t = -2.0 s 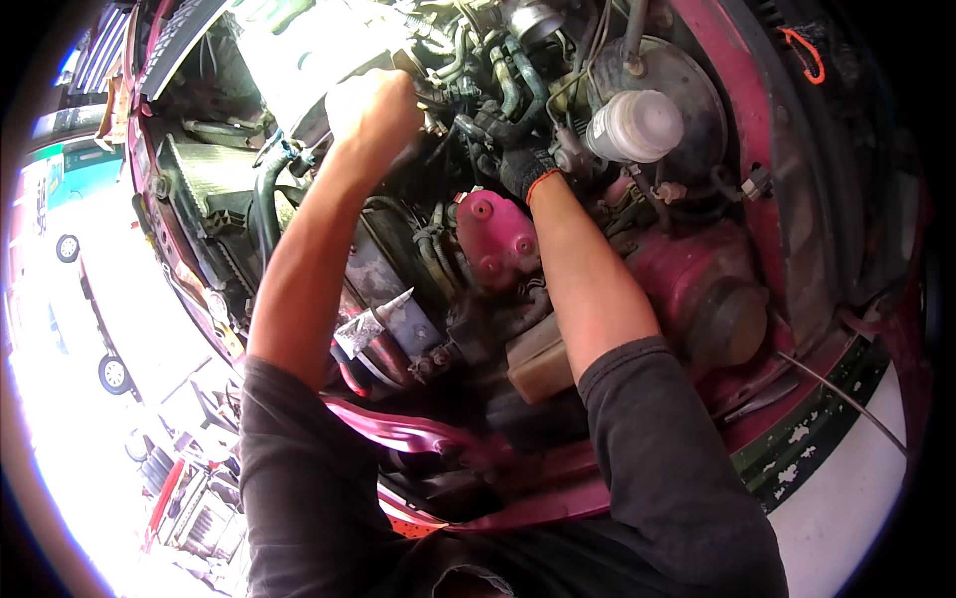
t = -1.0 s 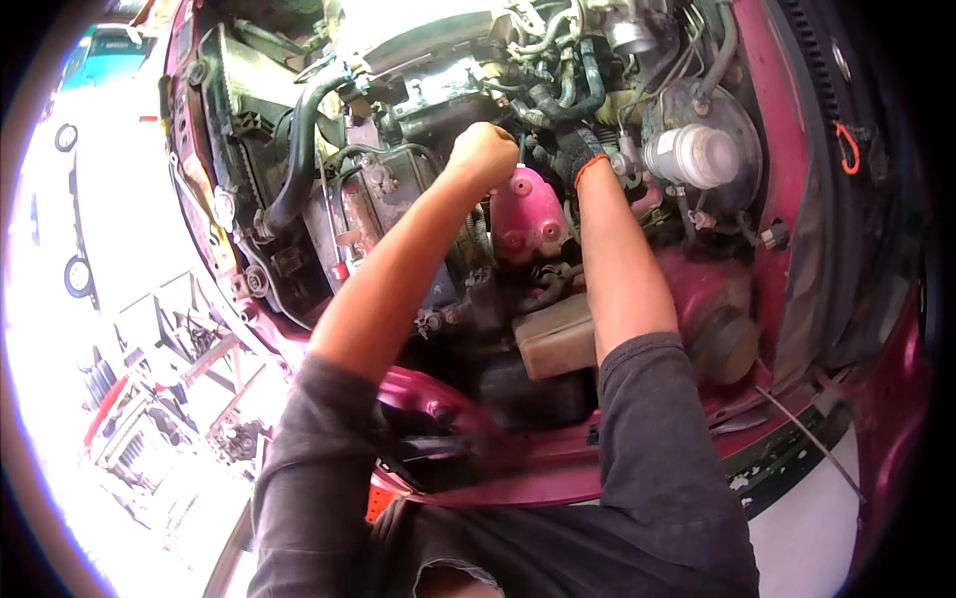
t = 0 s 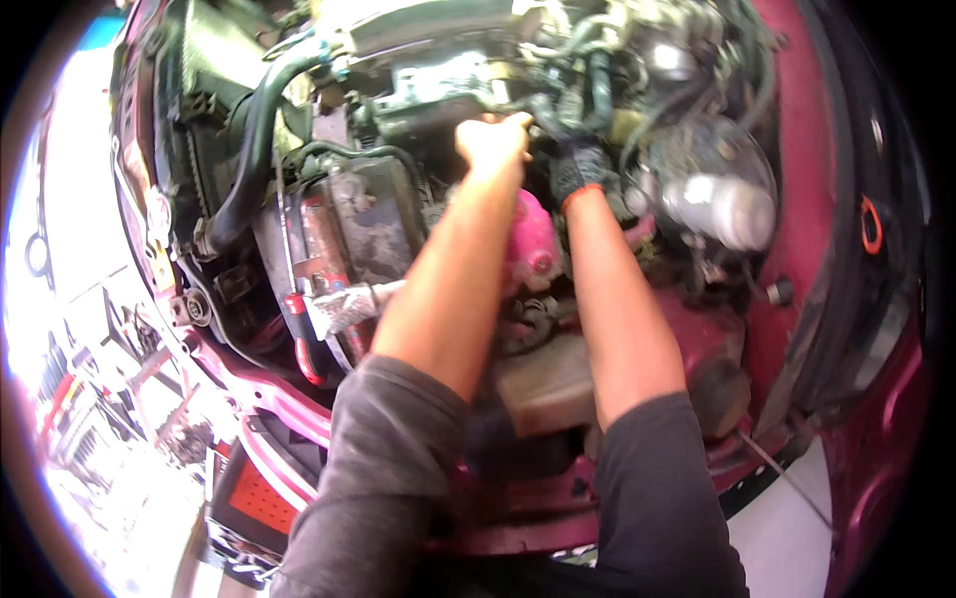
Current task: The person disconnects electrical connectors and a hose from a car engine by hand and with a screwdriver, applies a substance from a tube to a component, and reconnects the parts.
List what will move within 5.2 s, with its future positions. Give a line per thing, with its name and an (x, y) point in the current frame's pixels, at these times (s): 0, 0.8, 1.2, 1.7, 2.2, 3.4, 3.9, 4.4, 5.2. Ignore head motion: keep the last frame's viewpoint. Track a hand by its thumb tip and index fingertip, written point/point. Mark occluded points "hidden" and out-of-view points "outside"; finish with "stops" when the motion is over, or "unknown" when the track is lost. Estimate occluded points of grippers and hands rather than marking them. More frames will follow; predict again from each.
black work glove: (580, 167) (596, 159) (587, 160) (579, 157) (596, 231) (362, 580) (131, 418) (208, 332) (209, 353)
black wire with white connector: (499, 118) (496, 118) (485, 121) (479, 118) hidden hidden hidden hidden (483, 177)
left hand: (524, 112)/(508, 123) (527, 128)/(517, 131) (521, 126)/(513, 133) (502, 143)/(498, 144) (513, 285)/(499, 291) (262, 540)/(291, 522) (82, 419)/(104, 406) (161, 341)/(185, 330) (168, 357)/(188, 353)
right hand: (543, 123)/(550, 104) (566, 121)/(560, 113) (552, 131)/(547, 113) (535, 130)/(534, 107) (575, 125)/(560, 104) outside outside/(432, 597) (552, 162)/(548, 161) (567, 117)/(562, 121)

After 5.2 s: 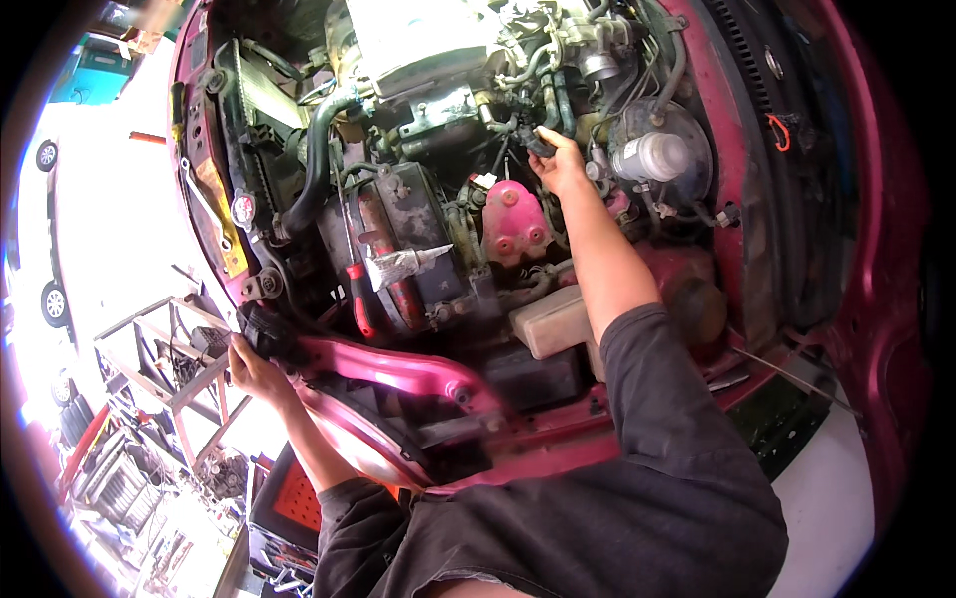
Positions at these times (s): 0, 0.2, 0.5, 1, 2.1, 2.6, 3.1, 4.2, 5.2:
black rubber hose with clamp: (539, 145) (546, 150) (536, 137) (528, 142) (514, 152) (512, 146) (515, 130) (511, 135) (506, 141)
right hand: (540, 128)/(537, 132) (552, 129)/(550, 133) (541, 127)/(532, 127) (535, 134)/(522, 134) (517, 143)/(519, 149) (523, 140)/(548, 152) (517, 121)/(512, 125) (517, 130)/(518, 135) (517, 137)/(520, 144)

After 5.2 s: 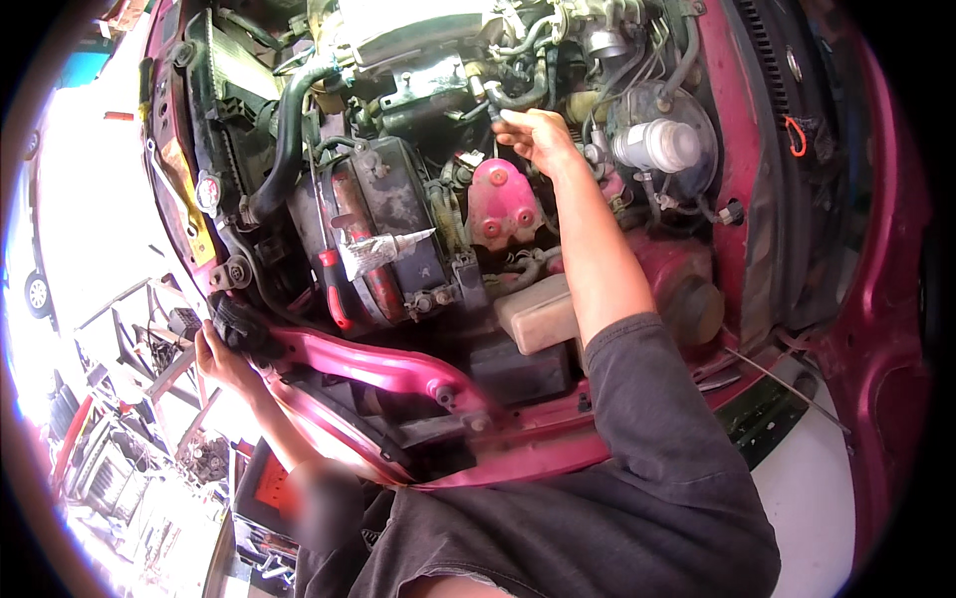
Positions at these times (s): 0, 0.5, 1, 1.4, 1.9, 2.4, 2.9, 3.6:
black rubber hose with clamp: (499, 114) (505, 126) (502, 125) (505, 125) (491, 119) (492, 104) (519, 103) (520, 107)
left hand: (201, 322)/(218, 322) (203, 319)/(220, 320) (202, 323)/(217, 321) (178, 345)/(182, 338) (470, 101)/(467, 87) (475, 98)/(478, 86) (506, 113)/(501, 82) (485, 128)/(471, 128)
right hand: (511, 111)/(514, 118) (519, 118)/(522, 119) (514, 118)/(517, 117) (527, 115)/(531, 118) (522, 103)/(516, 116) (514, 99)/(518, 112) (522, 86)/(513, 93) (531, 97)/(532, 103)

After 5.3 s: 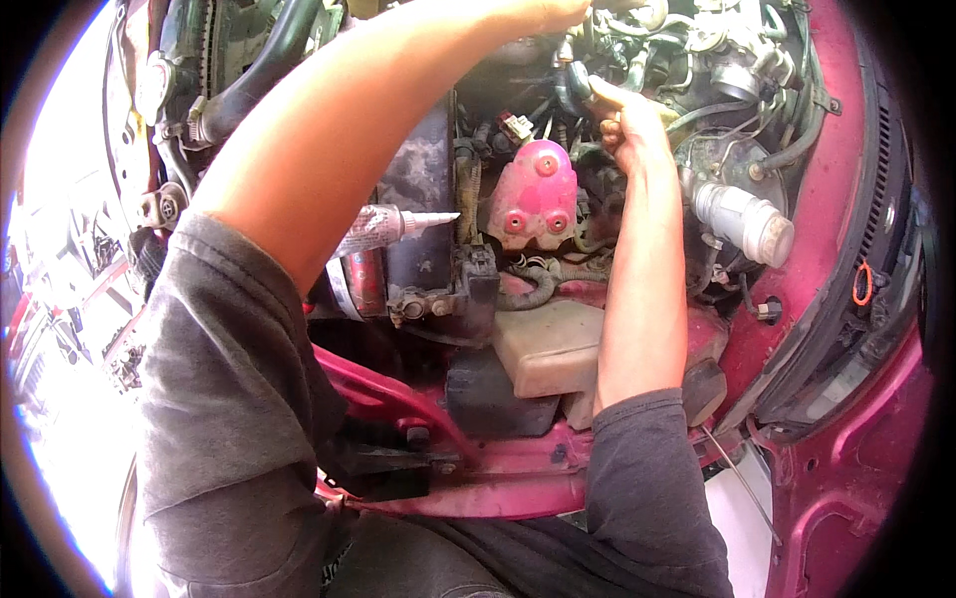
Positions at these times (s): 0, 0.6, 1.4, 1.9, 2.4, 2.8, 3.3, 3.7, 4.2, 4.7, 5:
black rubber hose with clamp: (580, 87) (575, 79) (589, 88) (581, 88) (581, 91) (578, 84) (574, 77) (578, 78) (605, 80) stops
left hand: (574, 7)/(561, 1) (561, 10)/(553, 0) outside (562, 2)/(548, 1) (563, 1)/(550, 2) (566, 26)/(566, 21) (555, 91)/(560, 102) (568, 96)/(561, 103) (589, 121)/(584, 123) (599, 124)/(588, 122) (596, 121)/(573, 129)
right hand: (593, 77)/(594, 90) (590, 73)/(583, 82) (604, 85)/(594, 89) (596, 88)/(589, 94) (599, 89)/(599, 96) (594, 82)/(588, 88) (585, 68)/(586, 87) (590, 70)/(594, 89) (619, 73)/(622, 88) stops

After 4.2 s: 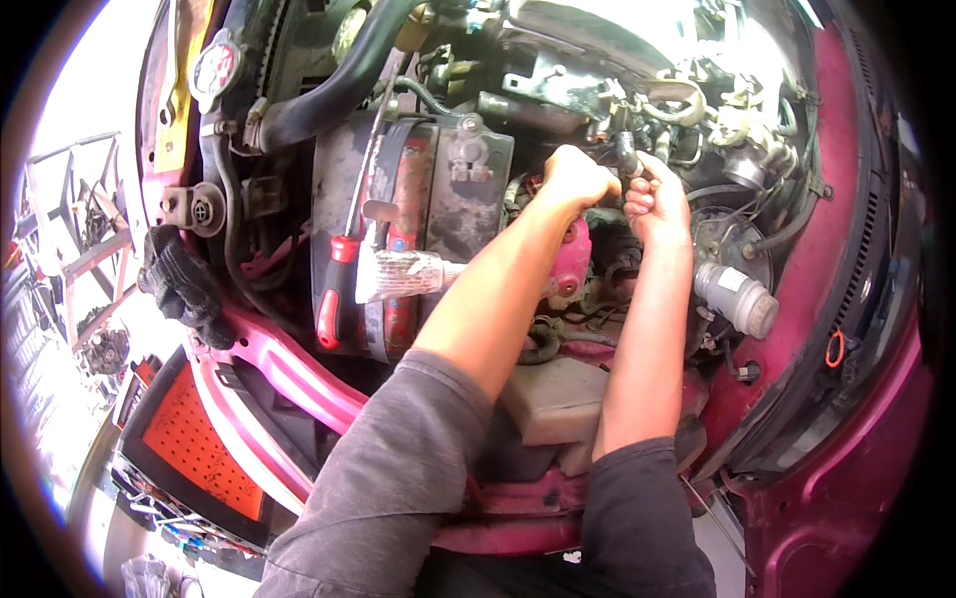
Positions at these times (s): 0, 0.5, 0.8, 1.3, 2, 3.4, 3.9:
black rubber hose with clamp: (627, 155) (628, 152) (624, 154) (618, 159) (628, 153) (638, 174) (631, 189)
left hand: (605, 191)/(599, 191) (613, 194)/(603, 191) (612, 193)/(590, 198) (603, 166)/(590, 167) (622, 194)/(603, 177) (616, 152)/(598, 169) (617, 148)/(598, 163)
right hand: (641, 151)/(641, 164) (639, 151)/(641, 162) (639, 150)/(637, 164) (634, 159)/(630, 172) (642, 153)/(639, 162) (646, 166)/(642, 183) (642, 187)/(629, 186)

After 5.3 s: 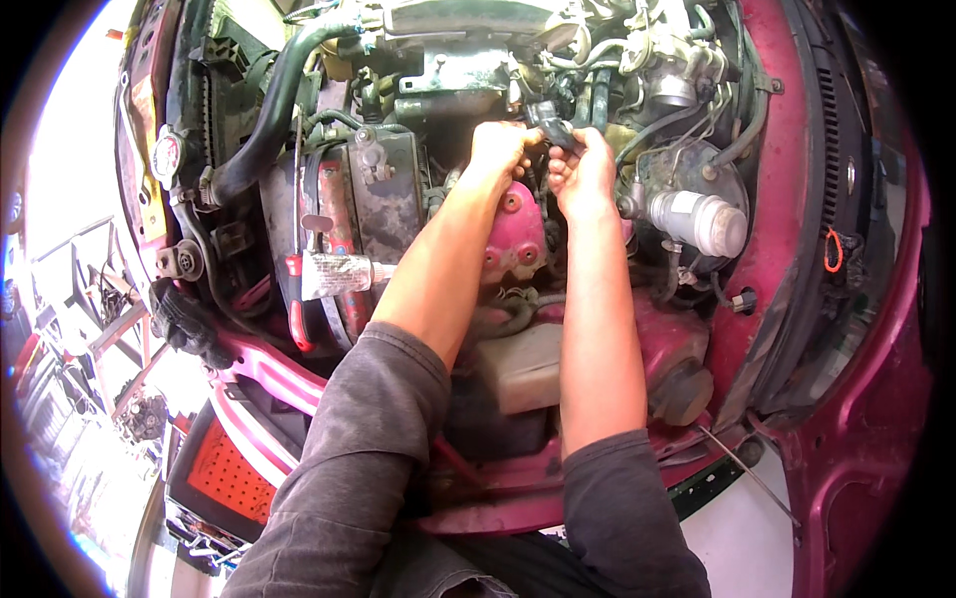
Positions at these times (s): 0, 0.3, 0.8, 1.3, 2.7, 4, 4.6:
black rubber hose with clamp: (557, 132) (561, 148) (548, 143) (545, 143) (543, 111) (547, 154) (547, 154)
metal pliers: hidden hidden hidden hidden hidden (406, 437) (368, 375)
left hand: (542, 127)/(532, 135) (548, 123)/(535, 137) (531, 118)/(530, 133) (529, 117)/(529, 128) (564, 125)/(524, 123) (147, 352)/(142, 343) (330, 467)/(329, 439)
right hand: (573, 129)/(562, 133) (582, 140)/(573, 153) (570, 137)/(561, 142) (567, 140)/(563, 148) (542, 139)/(535, 146) (413, 215)/(406, 178) (383, 485)/(392, 444)

